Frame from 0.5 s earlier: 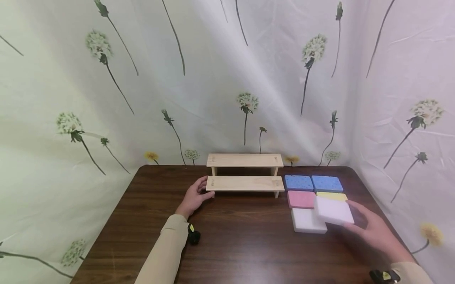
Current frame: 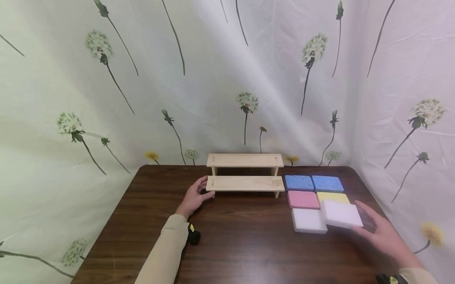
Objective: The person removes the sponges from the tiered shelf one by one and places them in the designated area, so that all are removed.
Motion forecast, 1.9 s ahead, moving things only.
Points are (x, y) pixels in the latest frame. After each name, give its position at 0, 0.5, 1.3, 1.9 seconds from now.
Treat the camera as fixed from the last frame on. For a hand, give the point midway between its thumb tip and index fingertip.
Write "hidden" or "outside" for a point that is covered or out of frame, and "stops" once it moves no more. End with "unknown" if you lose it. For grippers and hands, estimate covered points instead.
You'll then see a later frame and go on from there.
white rectangular sponge: (341, 214) (346, 219) (345, 224) (343, 222)
right hand: (342, 212) (346, 219) (345, 227) (343, 224)

